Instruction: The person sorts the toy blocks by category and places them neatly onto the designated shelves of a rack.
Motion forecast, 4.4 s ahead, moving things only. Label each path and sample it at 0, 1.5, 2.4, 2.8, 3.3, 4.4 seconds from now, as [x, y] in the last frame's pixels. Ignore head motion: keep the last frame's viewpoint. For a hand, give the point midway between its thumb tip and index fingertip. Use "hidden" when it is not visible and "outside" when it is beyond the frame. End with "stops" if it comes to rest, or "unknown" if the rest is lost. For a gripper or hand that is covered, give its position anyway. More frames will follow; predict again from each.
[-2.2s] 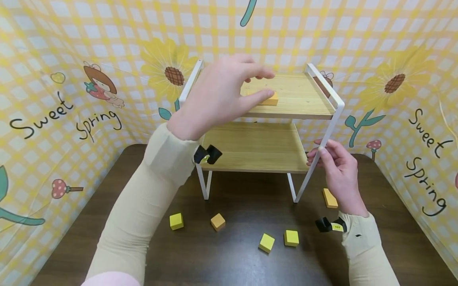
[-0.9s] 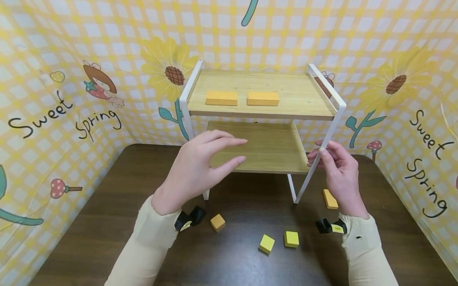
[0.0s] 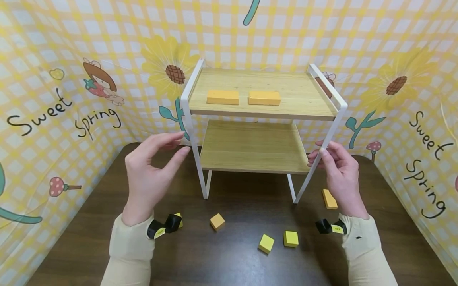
left hand: [178, 142] [190, 136] stops
right hand: [310, 147] [309, 147] [322, 167] [323, 176] [320, 188] [318, 196]

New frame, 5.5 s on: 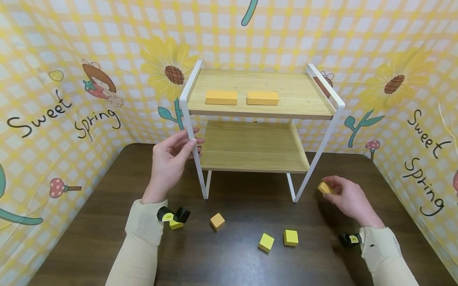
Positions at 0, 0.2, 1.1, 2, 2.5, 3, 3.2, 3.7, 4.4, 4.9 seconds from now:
orange rectangular block: [326, 190] [324, 189] [318, 187] [319, 187] [315, 178] [314, 169] [314, 166] [312, 154] [317, 137] [319, 117]
right hand: [314, 187] [313, 186] [306, 185] [307, 185] [302, 179] [302, 170] [302, 166] [300, 156] [306, 139] [309, 120]

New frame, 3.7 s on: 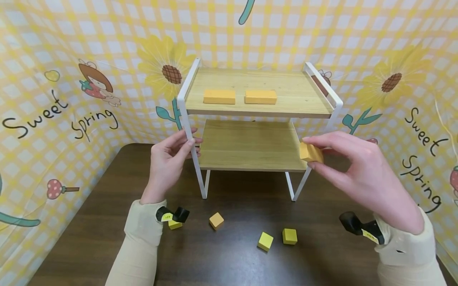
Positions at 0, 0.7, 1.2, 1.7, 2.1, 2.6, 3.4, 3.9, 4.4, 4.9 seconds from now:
orange rectangular block: [311, 153] [316, 136] [317, 115] [314, 102] [307, 97] [302, 97] stops
right hand: [299, 155] [304, 138] [307, 119] [303, 105] [292, 100] [289, 97] [287, 99] [289, 89] [297, 92] [300, 102]

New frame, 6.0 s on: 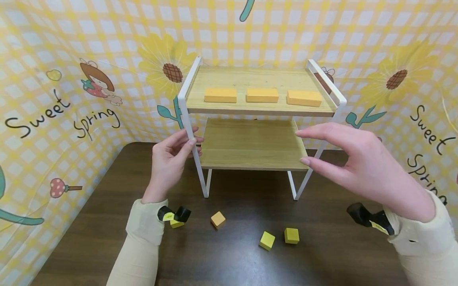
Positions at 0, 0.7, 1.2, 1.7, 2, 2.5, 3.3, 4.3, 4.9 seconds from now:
yellow cube: [291, 236] [291, 236] [291, 236] [291, 236] [291, 236] [291, 236] [291, 237] [291, 233] [288, 226]
right hand: [291, 149] [288, 172] [284, 180] [283, 188] [276, 200] [275, 217] [277, 232] [279, 230] [277, 224]

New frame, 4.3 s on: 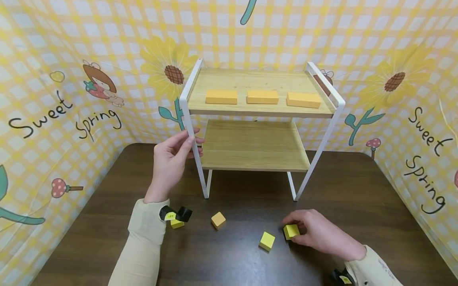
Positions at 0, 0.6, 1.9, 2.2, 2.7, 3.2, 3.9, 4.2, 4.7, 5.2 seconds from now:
yellow cube: [291, 232] [288, 225] [278, 206] [277, 203] [274, 193] [270, 187] [259, 177] [253, 172] [237, 167] [227, 162]
right hand: [279, 230] [277, 224] [269, 206] [267, 202] [265, 193] [261, 187] [250, 177] [244, 173] [229, 168] [219, 162]

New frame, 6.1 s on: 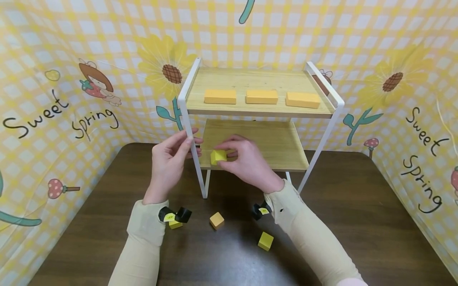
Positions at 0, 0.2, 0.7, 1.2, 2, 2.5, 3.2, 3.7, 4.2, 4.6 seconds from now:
right hand: [209, 155] [207, 154] [204, 152] [203, 151] [207, 151] [212, 155] [226, 169] [236, 183] [241, 198] [242, 210]

